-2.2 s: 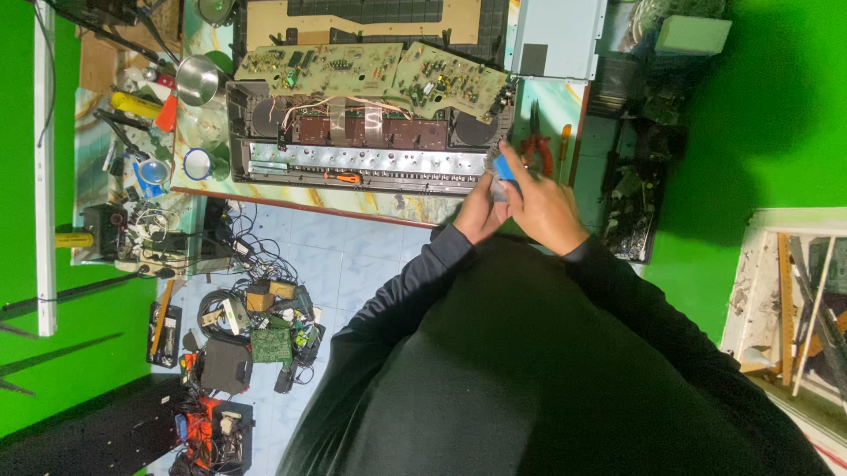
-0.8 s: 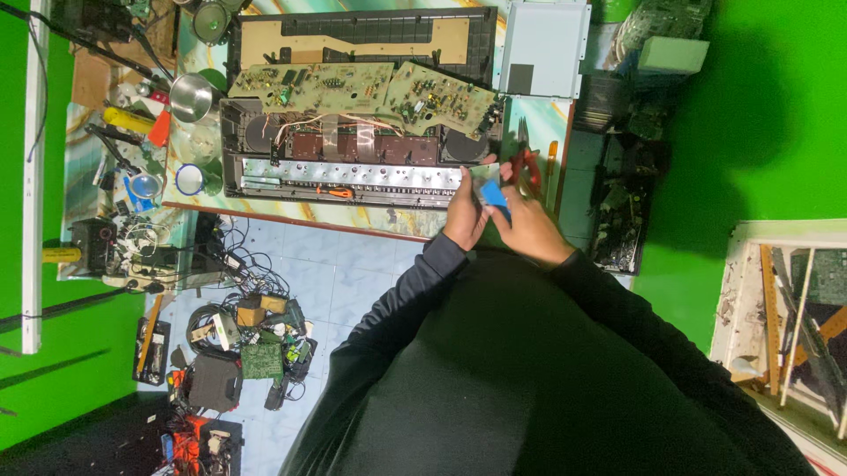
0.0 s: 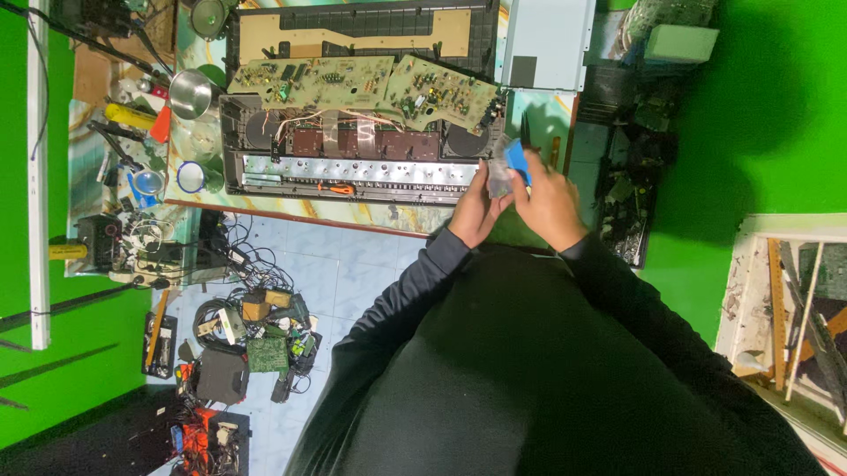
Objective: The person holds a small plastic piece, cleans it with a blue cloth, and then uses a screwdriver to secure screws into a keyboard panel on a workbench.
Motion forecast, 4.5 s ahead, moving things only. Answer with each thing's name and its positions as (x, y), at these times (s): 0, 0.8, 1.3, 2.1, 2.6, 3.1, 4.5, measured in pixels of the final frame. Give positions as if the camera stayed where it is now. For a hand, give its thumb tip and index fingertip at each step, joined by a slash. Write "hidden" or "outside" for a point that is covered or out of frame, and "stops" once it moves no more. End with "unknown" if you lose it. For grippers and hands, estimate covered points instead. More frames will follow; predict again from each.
blue-handled cleaning brush: (519, 160) (515, 163) (513, 164) (499, 184) (496, 186) (531, 169) (498, 191)
right hand: (514, 174)/(524, 154) (511, 177)/(522, 154) (509, 179)/(520, 158) (496, 197)/(507, 170) (498, 204)/(509, 181) (508, 185)/(524, 166) (501, 208)/(501, 162)

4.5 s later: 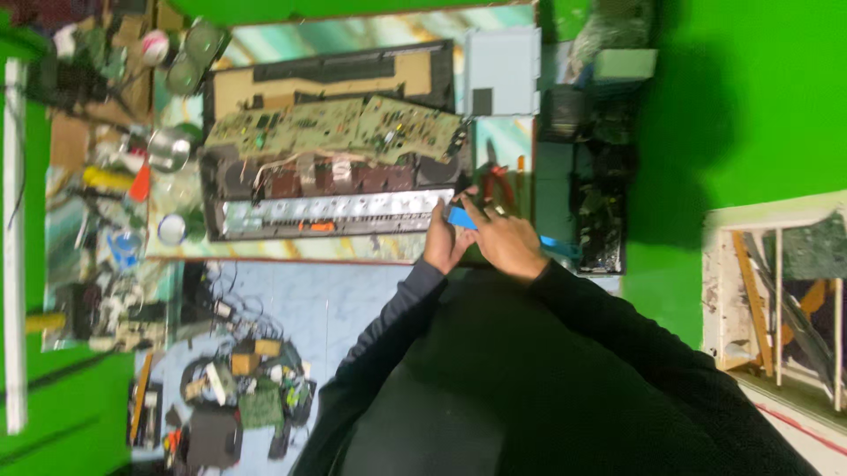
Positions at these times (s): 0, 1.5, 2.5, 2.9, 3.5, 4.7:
blue-handled cleaning brush: (466, 219) (419, 209) (423, 218) (433, 220) (443, 230) (433, 220)
small square plastic plate: (457, 218) (419, 213) (415, 210) (428, 215) (433, 221) (430, 214)
left hand: (441, 197)/(475, 192) (410, 191)/(436, 211) (404, 180)/(441, 191) (409, 186)/(451, 195) (410, 197)/(457, 203) (409, 187)/(450, 196)
right hand: (471, 234)/(465, 193) (415, 239)/(422, 201) (428, 231)/(425, 206) (438, 232)/(435, 208) (453, 229)/(440, 219) (440, 231)/(431, 208)

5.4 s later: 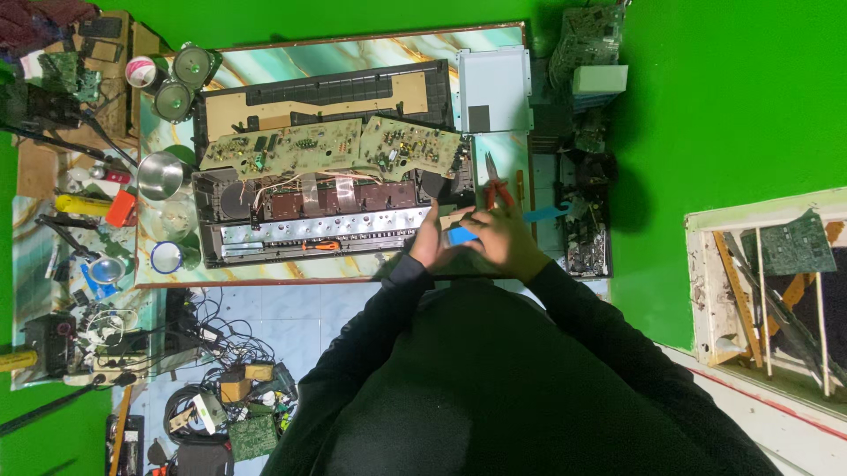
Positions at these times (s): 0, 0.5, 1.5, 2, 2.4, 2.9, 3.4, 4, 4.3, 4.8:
blue-handled cleaning brush: (466, 234) (469, 221) (463, 232) (458, 232) (460, 241) (458, 243) (460, 236) (475, 217) (473, 217) (466, 235)
right hand: (470, 247)/(464, 224) (473, 235)/(466, 210) (463, 244)/(458, 221) (466, 242)/(460, 223) (465, 242)/(453, 230) (470, 243)/(458, 232) (473, 236)/(460, 226) (473, 231)/(473, 204) (475, 232)/(471, 206) (474, 247)/(467, 223)

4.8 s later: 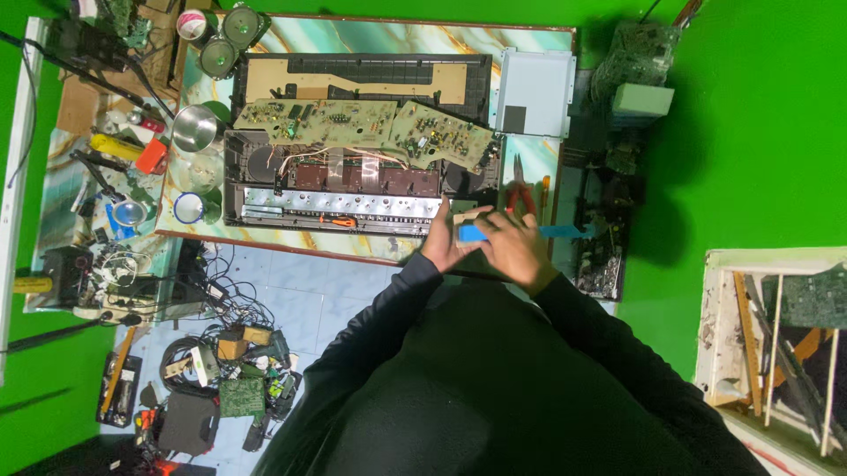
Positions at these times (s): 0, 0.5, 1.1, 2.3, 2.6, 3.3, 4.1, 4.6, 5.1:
blue-handled cleaning brush: (476, 233) (489, 229) (491, 214) (504, 211) (504, 212) (517, 205) (495, 220) (489, 231) (497, 205)
small square plastic plate: (464, 226) (472, 227) (475, 220) (487, 223) (485, 223) (478, 213) (478, 228) (485, 213) (479, 214)
left hand: (444, 196)/(486, 207) (444, 195)/(491, 201) (455, 199)/(491, 186) (467, 199)/(499, 193) (466, 196)/(500, 192) (449, 189)/(488, 182) (447, 203)/(493, 196) (459, 199)/(499, 188) (458, 189)/(492, 180)
right hand: (482, 246)/(479, 221) (495, 241)/(489, 216) (494, 231)/(501, 209) (505, 225)/(511, 202) (502, 227)/(508, 202) (491, 220)/(494, 199) (496, 240)/(506, 215) (483, 238)/(499, 213) (491, 221)/(506, 201)

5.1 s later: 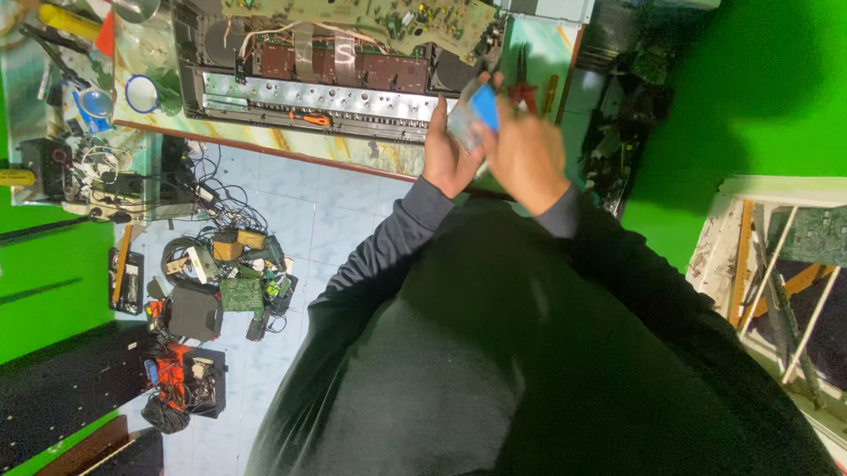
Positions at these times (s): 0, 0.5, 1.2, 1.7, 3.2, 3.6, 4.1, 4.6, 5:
blue-handled cleaning brush: (486, 108) (486, 112) (516, 108) (522, 108) (518, 137) stops
small square plastic plate: (464, 122) (464, 129) (481, 125) (502, 126) (416, 166) (316, 213) (223, 263) (165, 262) (136, 235)
left hand: (441, 90)/(483, 76) (442, 102)/(485, 81) (494, 123)/(497, 114) (507, 125)/(514, 123) (413, 166)/(417, 169) (310, 217)/(318, 213) (219, 267)/(231, 263) (170, 268)/(173, 260) (141, 240)/(134, 232)
right hand: (477, 129)/(497, 105) (475, 132)/(496, 105) (512, 128)/(521, 116) (520, 134)/(518, 123) (428, 169)/(422, 164) (324, 209)/(324, 211) (225, 260)/(228, 262) (163, 256)/(167, 258) (134, 230)/(140, 232)

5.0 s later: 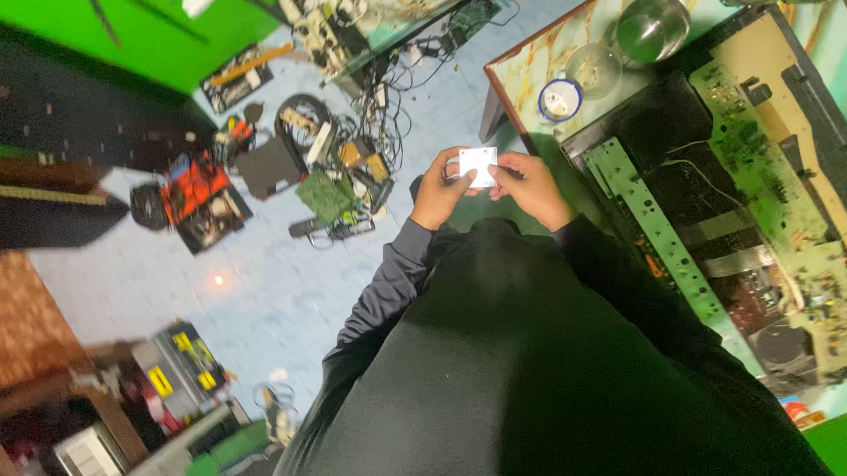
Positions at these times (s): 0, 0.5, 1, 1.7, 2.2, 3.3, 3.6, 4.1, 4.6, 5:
small square plastic plate: (478, 167) (476, 81) outside outside outside (544, 61) (541, 60) (530, 60) (530, 54) (533, 61)
left hand: (474, 174)/(469, 153) (470, 84)/(465, 76) (491, 3)/(499, 1) outside outside (543, 52)/(547, 48) (541, 52)/(549, 47) (529, 55)/(539, 47) (530, 48)/(540, 41) (533, 54)/(543, 46)
right hand: (492, 171)/(487, 170) (485, 87)/(484, 92) (507, 6)/(510, 11) outside outside (530, 81)/(539, 86) (525, 78)/(536, 87) (522, 70)/(532, 79) (517, 67)/(530, 68) (522, 73)/(530, 76)

